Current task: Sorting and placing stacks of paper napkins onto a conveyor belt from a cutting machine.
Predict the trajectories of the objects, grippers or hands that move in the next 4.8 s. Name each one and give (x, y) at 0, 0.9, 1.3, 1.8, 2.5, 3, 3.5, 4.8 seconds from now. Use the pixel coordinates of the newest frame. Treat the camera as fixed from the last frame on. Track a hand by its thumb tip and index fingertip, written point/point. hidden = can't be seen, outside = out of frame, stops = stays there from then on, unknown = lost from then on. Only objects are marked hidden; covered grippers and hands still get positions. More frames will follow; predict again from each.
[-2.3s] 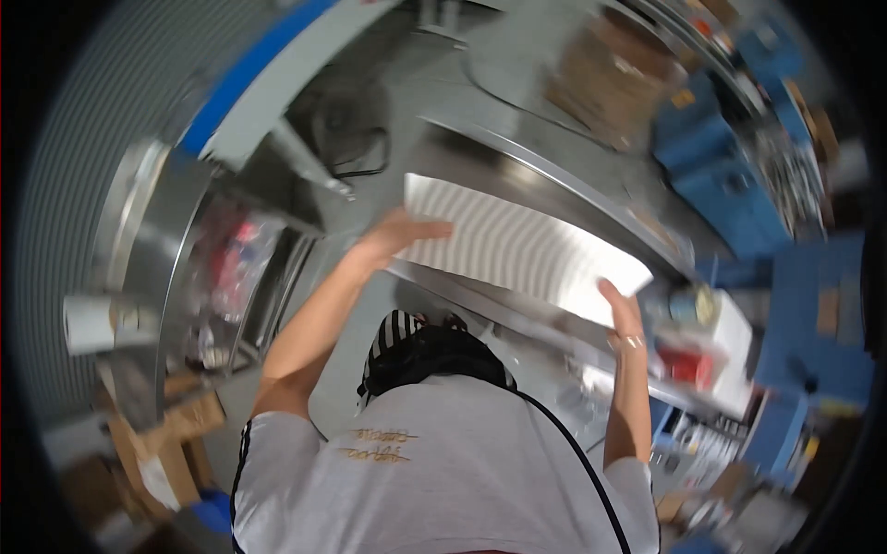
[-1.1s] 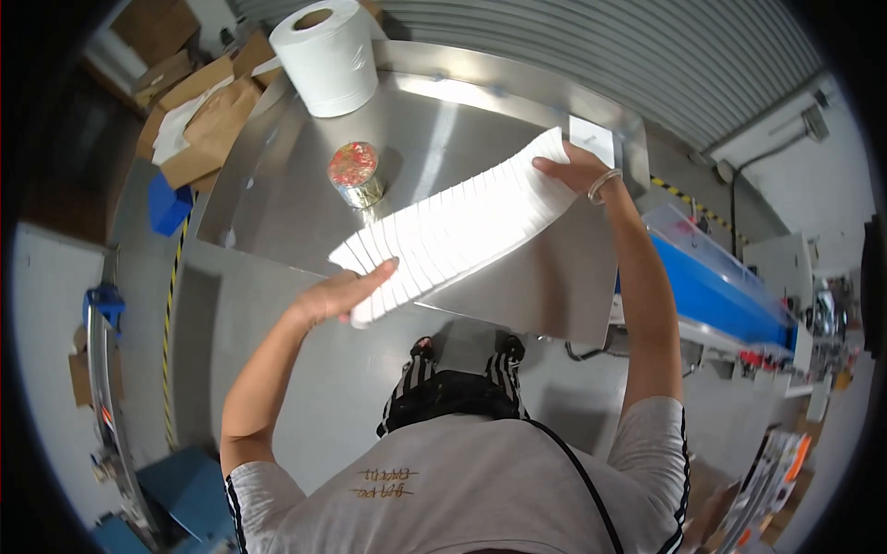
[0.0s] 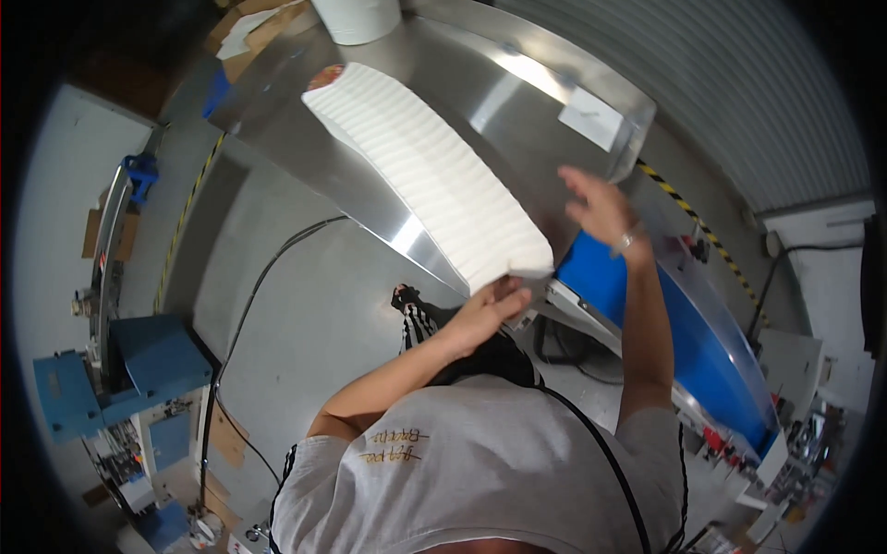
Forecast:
long row of white napkins: (430, 173) (452, 189) (445, 182) (451, 176) (437, 168) (430, 161) (430, 160) (421, 149)
small white napkin stack: hidden (672, 343) (635, 297) (781, 411) (781, 411) (781, 411) (781, 411) hidden
small white napkin stack: hidden hidden hidden (555, 279) (693, 330) (693, 330) (693, 330) hidden
small white napkin stack: hidden hidden hidden hidden hidden (547, 266) (663, 308) (749, 400)
left hand: (527, 293)/(523, 276) (511, 286)/(531, 270) (503, 271)/(519, 252) (502, 269)/(519, 255) (486, 258)/(507, 244) (509, 255)/(507, 244) (495, 241)/(512, 225) (493, 225)/(500, 202)
right hand: (557, 211)/(554, 176) (543, 284)/(561, 252) (634, 268)/(629, 281) (535, 279)/(547, 251) (559, 267)/(578, 239) (533, 274)/(539, 250) (646, 286)/(670, 277) (552, 249)/(557, 246)

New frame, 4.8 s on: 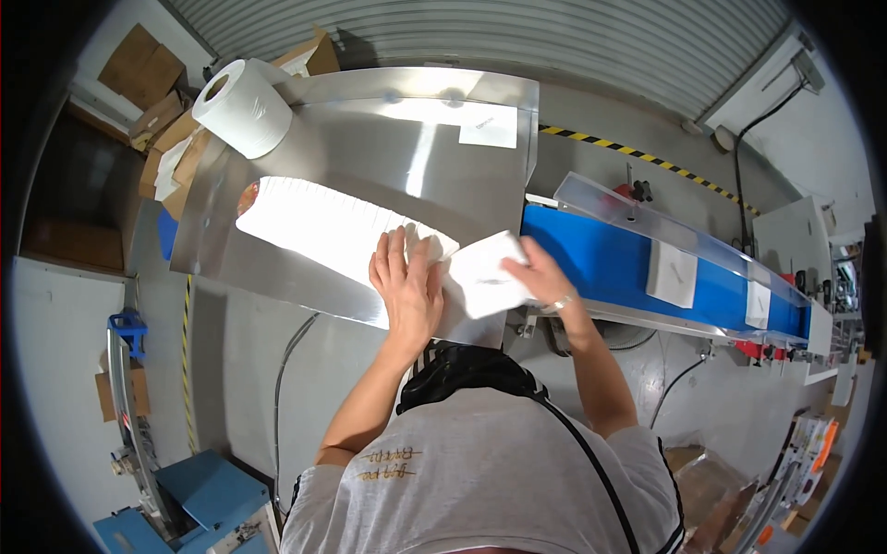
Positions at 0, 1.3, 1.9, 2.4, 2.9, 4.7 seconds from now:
long row of white napkins: (344, 231) (338, 228) (334, 229) (336, 228) (330, 224) (310, 219)
small white napkin stack: (488, 274) (740, 293) (740, 293) hidden hidden hidden
small white napkin stack: hidden (429, 253) (562, 247) (738, 283) (738, 283) hidden
small white napkin stack: hidden hidden hidden (482, 257) (616, 254) (616, 254)
small white napkin stack: hidden hidden hidden hidden (395, 230) (763, 315)
left hand: (435, 268)/(431, 246) (427, 267)/(432, 250) (411, 263)/(421, 246) (389, 257)/(392, 234) (400, 265)/(411, 248) (361, 245)/(362, 220)
right hand: (504, 261)/(508, 255) (466, 271)/(464, 238) (567, 249)/(585, 228) (497, 243)/(508, 248) (453, 270)/(451, 233) (476, 240)/(481, 233)

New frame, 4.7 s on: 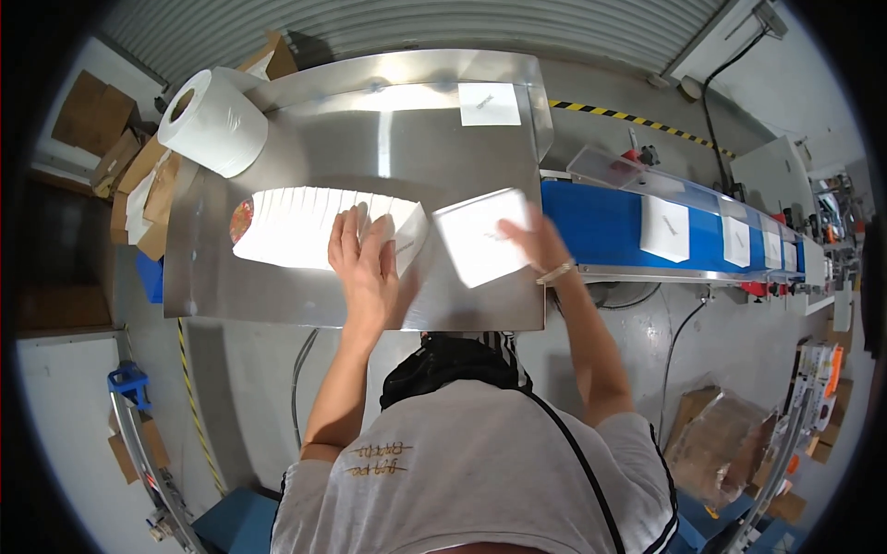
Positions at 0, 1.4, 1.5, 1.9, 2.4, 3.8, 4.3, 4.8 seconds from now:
long row of white napkins: (326, 229) (315, 224) (315, 225) (314, 224) (318, 223) (301, 223) (305, 224) (295, 223)
small white napkin stack: (485, 237) (714, 244) (714, 244) (714, 244) (714, 244) hidden hidden hidden
small white napkin stack: hidden (411, 229) (415, 226) (689, 232) (689, 232) hidden hidden hidden
small white napkin stack: hidden hidden hidden (378, 266) (605, 217) (788, 249) hidden hidden
small white napkin stack: hidden hidden hidden hidden hidden (396, 236) (618, 223) (685, 227)
left hand: (388, 248)/(387, 220) (380, 242)/(391, 223) (380, 243)/(392, 225) (377, 232)/(370, 215) (361, 237)/(365, 217) (353, 234)/(351, 207) (343, 235)/(348, 212) (341, 228)/(330, 204)
right hand: (502, 225)/(503, 216) (443, 231)/(439, 194) (425, 236)/(419, 200) (447, 236)/(449, 219) (584, 200)/(607, 181) (426, 226)/(427, 203) (567, 200)/(593, 181) (436, 223)/(440, 204)

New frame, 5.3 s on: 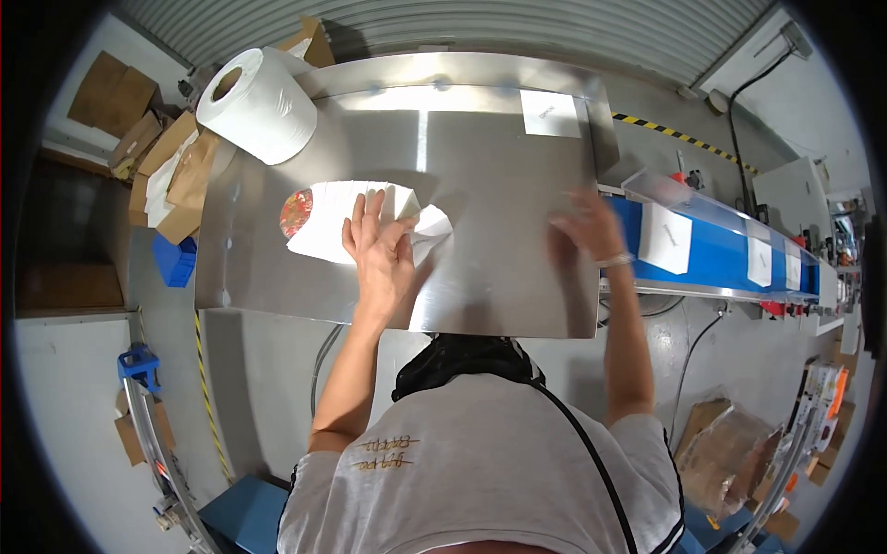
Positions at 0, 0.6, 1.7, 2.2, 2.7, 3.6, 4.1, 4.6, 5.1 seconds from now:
long row of white napkins: (353, 222) (367, 214) (356, 219) (345, 215) (348, 216) (350, 215) (339, 207) (440, 225) (512, 251)
small white napkin stack: (432, 229) (741, 262) hidden hidden hidden hidden hidden hidden hidden
small white napkin stack: hidden (609, 228) (798, 273) (798, 273) hidden hidden hidden hidden hidden
small white napkin stack: hidden hidden (631, 225) (705, 243) (705, 243) hidden hidden hidden hidden
small white napkin stack: hidden hidden hidden (400, 215) (747, 255) hidden hidden hidden hidden
small white napkin stack: hidden hidden hidden hidden (635, 231) (792, 269) hidden hidden hidden
small white napkin stack: hidden hidden hidden hidden hidden (616, 222) (682, 238) (682, 238) hidden
small white napkin stack: hidden hidden hidden hidden hidden hidden (383, 208) (689, 241) (689, 241)
small white napkin stack: hidden hidden hidden hidden hidden hidden hidden (589, 232) (738, 254)
left hand: (402, 238)/(413, 221) (392, 224)/(397, 201) (372, 228)/(377, 205) (376, 226)/(374, 199) (358, 229)/(364, 208) (346, 228)/(348, 205) (363, 222)/(354, 198) (422, 239)/(417, 215) (495, 265)/(502, 235)
right hand: (562, 224)/(574, 195) (618, 226)/(622, 214) (642, 216)/(664, 214) (413, 226)/(407, 198) (637, 221)/(660, 213) (628, 224)/(648, 207) (391, 224)/(381, 192) (606, 219)/(605, 219) (663, 225)/(681, 223)

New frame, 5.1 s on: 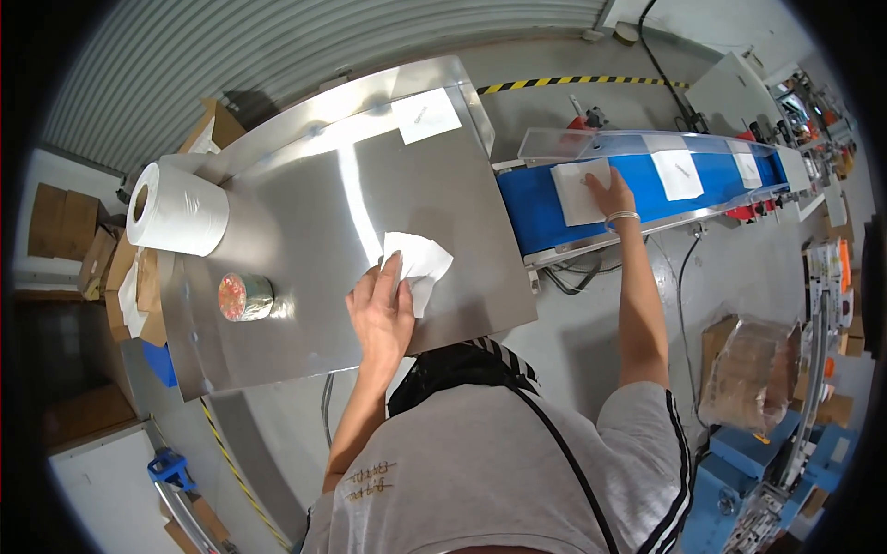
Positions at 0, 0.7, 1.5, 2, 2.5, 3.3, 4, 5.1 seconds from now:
long row of white napkins: (413, 267) (403, 251) hidden hidden hidden hidden hidden hidden
small white napkin stack: (582, 191) (689, 177) (689, 177) hidden hidden hidden hidden hidden
small white napkin stack: hidden (431, 263) (758, 179) (758, 179) hidden hidden hidden hidden
small white napkin stack: hidden hidden (529, 255) (666, 178) (666, 178) hidden hidden hidden
small white napkin stack: hidden hidden (492, 267) (559, 202) (651, 180) (651, 180) hidden hidden
left hand: (403, 286)/(397, 256) (414, 288)/(413, 262) (493, 261)/(490, 247) (491, 250)/(486, 233) (466, 282)/(468, 270) (457, 455)/(467, 452) (491, 534)/(496, 528) (534, 548)/(534, 545)
right hand: (584, 176)/(605, 166) (450, 271)/(433, 244) (530, 264)/(526, 212) (575, 176)/(576, 178) (650, 257)/(659, 256) (451, 450)/(449, 450) (417, 507)/(416, 503) outside

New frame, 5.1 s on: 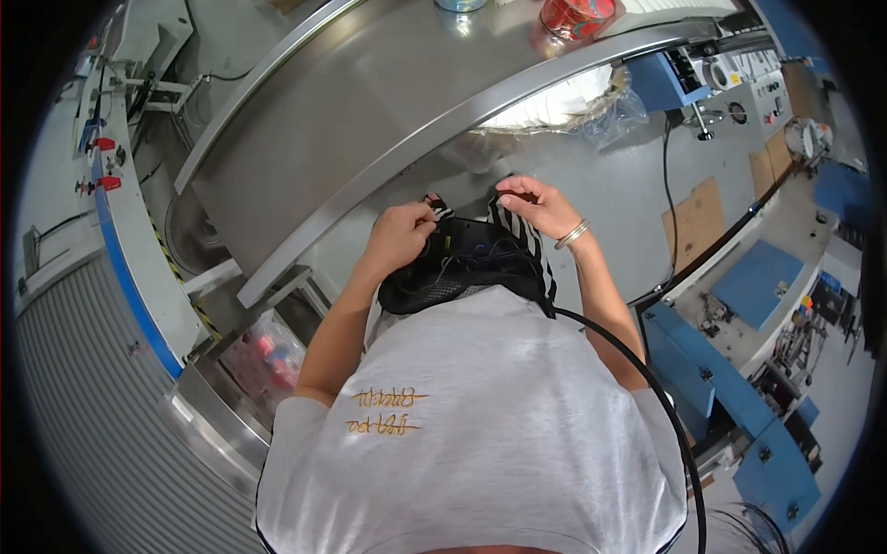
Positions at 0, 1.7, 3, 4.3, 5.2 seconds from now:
gold-topped tin can: (462, 4) outside outside stops
left hand: (431, 225)/(430, 224) outside (423, 79)/(425, 74) (445, 85)/(445, 78) (452, 79)/(454, 77)
right hand: (504, 199)/(499, 188) (540, 66)/(533, 52) (604, 221)/(608, 219) (562, 220)/(566, 218) (566, 75)/(569, 74)

